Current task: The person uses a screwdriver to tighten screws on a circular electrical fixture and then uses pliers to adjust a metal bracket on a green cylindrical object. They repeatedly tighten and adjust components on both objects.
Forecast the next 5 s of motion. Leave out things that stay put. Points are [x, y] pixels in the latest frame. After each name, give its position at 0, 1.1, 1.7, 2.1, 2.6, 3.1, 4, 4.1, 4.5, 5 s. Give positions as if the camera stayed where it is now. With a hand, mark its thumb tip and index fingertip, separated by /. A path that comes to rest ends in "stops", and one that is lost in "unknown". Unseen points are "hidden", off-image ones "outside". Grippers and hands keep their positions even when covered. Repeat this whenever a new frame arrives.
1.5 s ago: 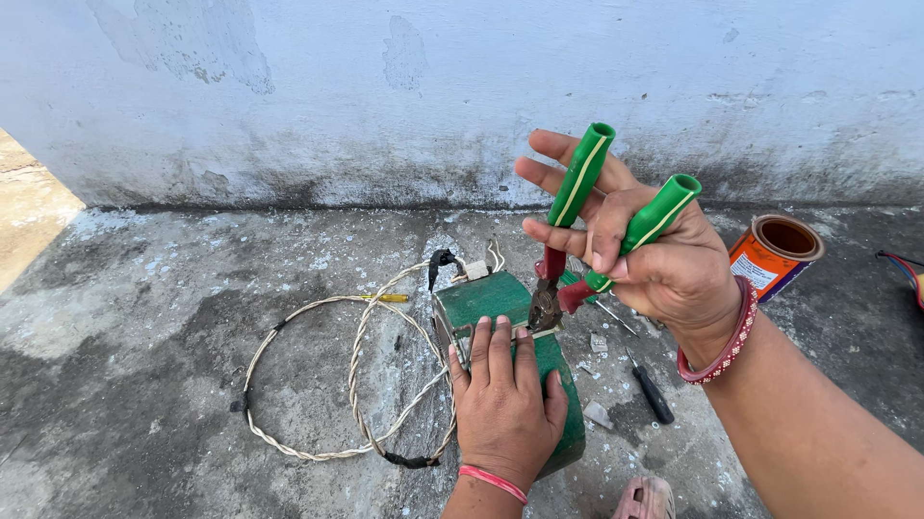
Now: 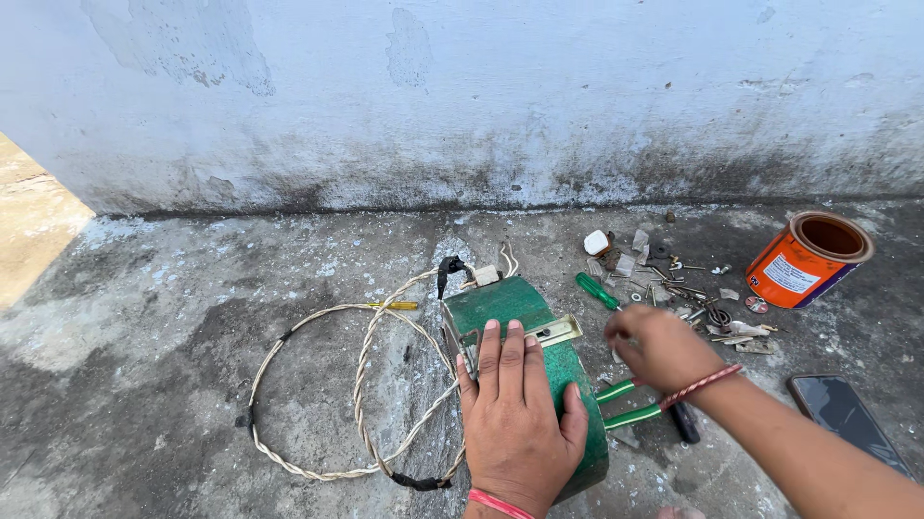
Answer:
green cylindrical electric heater with cord: [525, 372] [522, 381] [523, 382] [522, 384] [523, 383] [523, 383] [522, 386] [524, 385] [522, 388] [492, 394]
slotted metal bracket: [534, 336] [524, 350] [528, 349] [527, 348] [530, 347] [530, 348] [531, 349] [532, 349] [532, 344] [482, 342]
left hand: [572, 390]/[527, 340] [570, 404]/[534, 349] [572, 409]/[536, 352] [572, 410]/[536, 354] [571, 409]/[537, 354] [573, 411]/[537, 355] [572, 413]/[538, 356] [573, 411]/[539, 355] [564, 407]/[529, 351] [499, 406]/[474, 341]
right hand: [610, 344]/[604, 332] [561, 349]/[561, 335] [564, 354]/[560, 339] [566, 356]/[549, 333] [569, 359]/[553, 333] [568, 359]/[553, 332] [566, 361]/[547, 335] [566, 355]/[555, 324] [583, 320]/[556, 333] [519, 323]/[499, 340]

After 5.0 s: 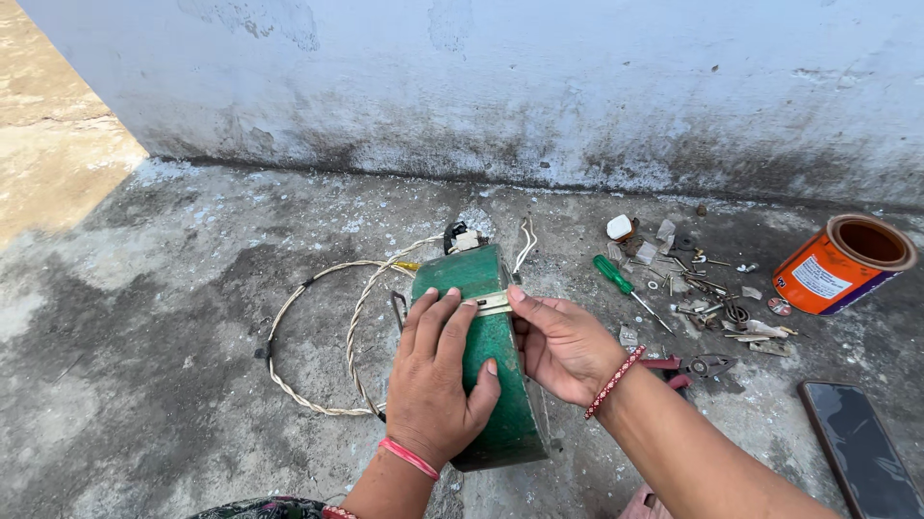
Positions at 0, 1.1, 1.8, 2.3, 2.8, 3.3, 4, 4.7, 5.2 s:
green cylindrical electric heater with cord: [484, 355] [460, 360] [458, 361] [453, 356] [451, 356] [452, 354] [455, 351] [493, 351] [500, 357]
slotted metal bracket: [479, 304] [437, 307] [441, 310] [446, 310] [443, 311] [445, 313] [453, 310] [492, 308] [520, 309]
left hand: [488, 365]/[470, 301] [442, 362]/[436, 303] [444, 366]/[439, 306] [441, 360]/[429, 302] [424, 343]/[427, 303] [429, 342]/[433, 306] [440, 343]/[439, 304] [471, 331]/[471, 308] [491, 317]/[497, 318]
right hand: [519, 291]/[498, 306] [505, 355]/[499, 349] [509, 354]/[507, 347] [478, 324]/[477, 327] [469, 317]/[462, 320] [468, 321]/[459, 319] [471, 305]/[463, 313] [516, 305]/[511, 313] [515, 309]/[516, 320]

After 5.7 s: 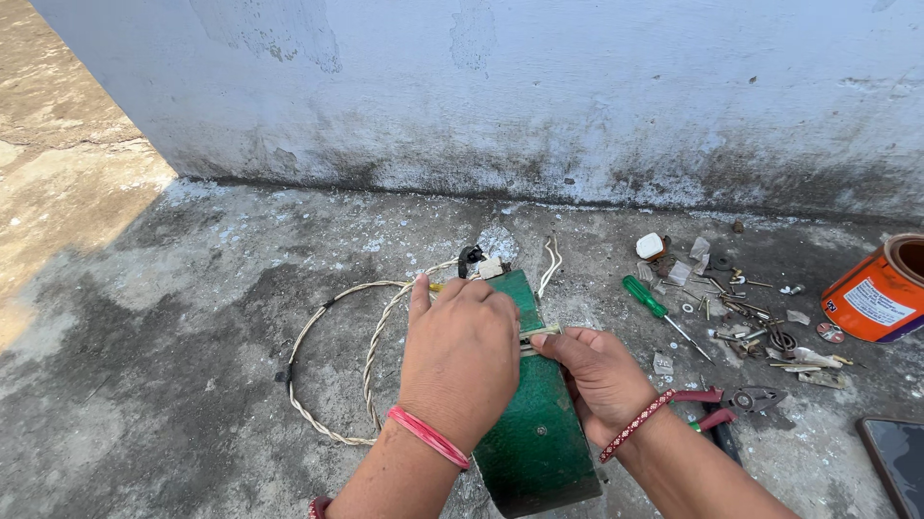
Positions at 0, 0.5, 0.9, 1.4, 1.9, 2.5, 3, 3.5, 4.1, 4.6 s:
slotted metal bracket: [528, 340] [534, 339] [525, 332] [524, 343] [558, 348] stops
left hand: [510, 321]/[506, 325] [514, 346]/[512, 347] [503, 353]/[509, 347] [508, 344]/[505, 357] [534, 357]/[531, 360] [536, 363]/[540, 363] [540, 356]/[535, 355] stops
right hand: [540, 339]/[537, 349] [534, 345]/[537, 351] [547, 323]/[533, 345] [547, 333]/[530, 346] [561, 348]/[562, 366] stops

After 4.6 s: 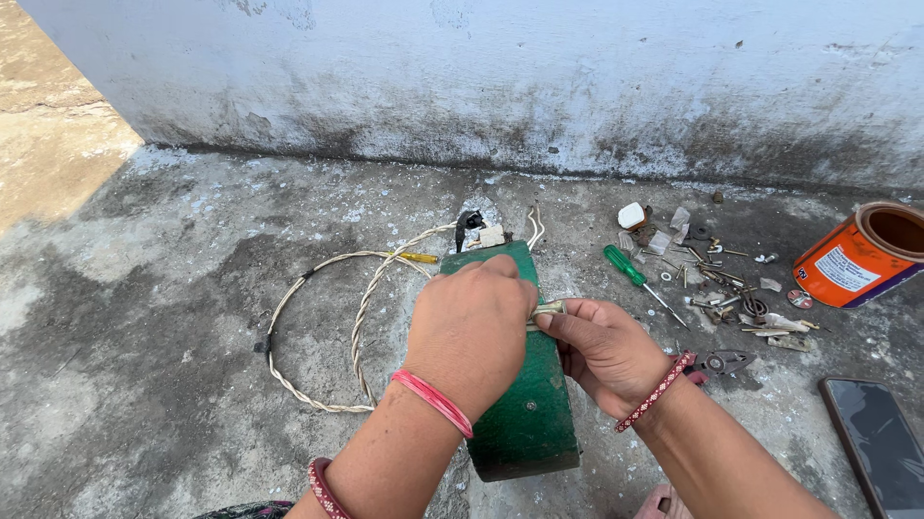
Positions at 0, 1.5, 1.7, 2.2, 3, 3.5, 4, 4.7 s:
slotted metal bracket: [543, 311] [542, 313] [551, 311] [551, 309] [549, 315] [539, 312] [544, 294] [508, 309]
left hand: [521, 317]/[521, 317] [525, 326]/[516, 318] [523, 323]/[529, 322] [526, 318]/[533, 311] [522, 322]/[525, 314] [502, 323]/[499, 329] [519, 321]/[512, 323] [474, 345]/[439, 268]
right hand: [546, 316]/[542, 326] [540, 319]/[541, 321] [546, 322]/[539, 321] [542, 320]/[541, 321] [539, 326]/[540, 327] [545, 331]/[534, 322] [554, 299]/[535, 310] [558, 296]/[534, 304]

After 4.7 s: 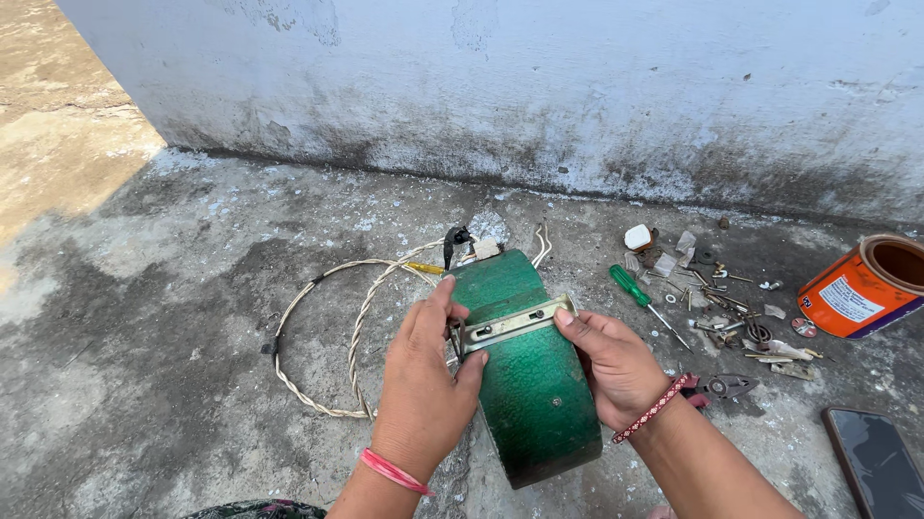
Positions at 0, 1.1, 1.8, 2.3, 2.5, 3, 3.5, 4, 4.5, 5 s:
green cylindrical electric heater with cord: [523, 366] [522, 365] [507, 364] [501, 377] stops
slotted metal bracket: [515, 323] [516, 321] [545, 314] [534, 324] [530, 323] [533, 324] [541, 326] [541, 329] [527, 333] [528, 331]
left hand: [481, 356]/[451, 280] [515, 361]/[476, 288] [534, 326]/[513, 319] [503, 334]/[501, 311] [507, 336]/[496, 323] [505, 339]/[499, 335] [515, 343]/[507, 334] [522, 349]/[522, 332] [497, 345]/[492, 336] [495, 339]/[488, 327]
right hand: [563, 313]/[539, 319] [565, 311]/[541, 319] [541, 322]/[516, 326] [532, 336]/[511, 338] [530, 334]/[510, 340] [532, 336]/[508, 333] [534, 336]/[506, 328] [536, 345]/[517, 336] [521, 341]/[513, 348] [532, 343]/[519, 342]

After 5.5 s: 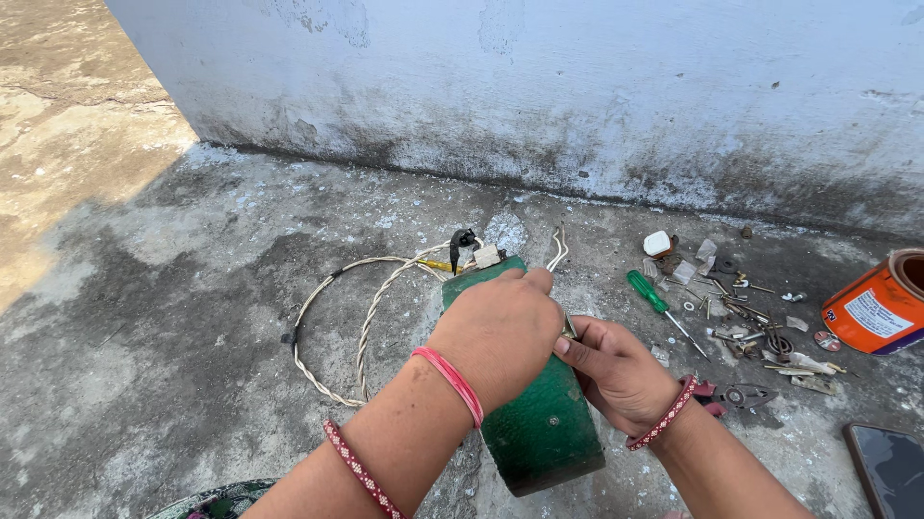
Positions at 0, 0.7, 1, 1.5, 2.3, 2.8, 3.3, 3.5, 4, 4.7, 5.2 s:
green cylindrical electric heater with cord: [523, 375] [526, 373] [529, 373] [547, 370] [499, 350] [457, 344] [448, 340] [446, 337] [448, 334] [480, 338] [481, 360]
slotted metal bracket: [567, 329] [557, 323] [561, 322] [583, 311] [507, 307] [419, 297] [384, 297] [386, 298] [405, 300] [420, 308] [387, 337]
left hand: [535, 342]/[536, 334] [528, 323]/[531, 321] [547, 332]/[534, 328] [565, 297]/[584, 268] [488, 341]/[485, 304] [400, 305]/[410, 282] [371, 300]/[383, 287] [373, 300]/[385, 286] [392, 297]/[404, 286] [405, 311]/[421, 303] [383, 338]/[390, 332]
right hand: [555, 340]/[536, 334] [565, 333]/[546, 325] [567, 335]/[547, 326] [593, 321]/[578, 320] [521, 321]/[504, 316] [425, 306]/[420, 310] [380, 329]/[386, 309] [381, 340]/[391, 310] [411, 347]/[427, 313] [425, 358]/[430, 324] [388, 377]/[378, 347]

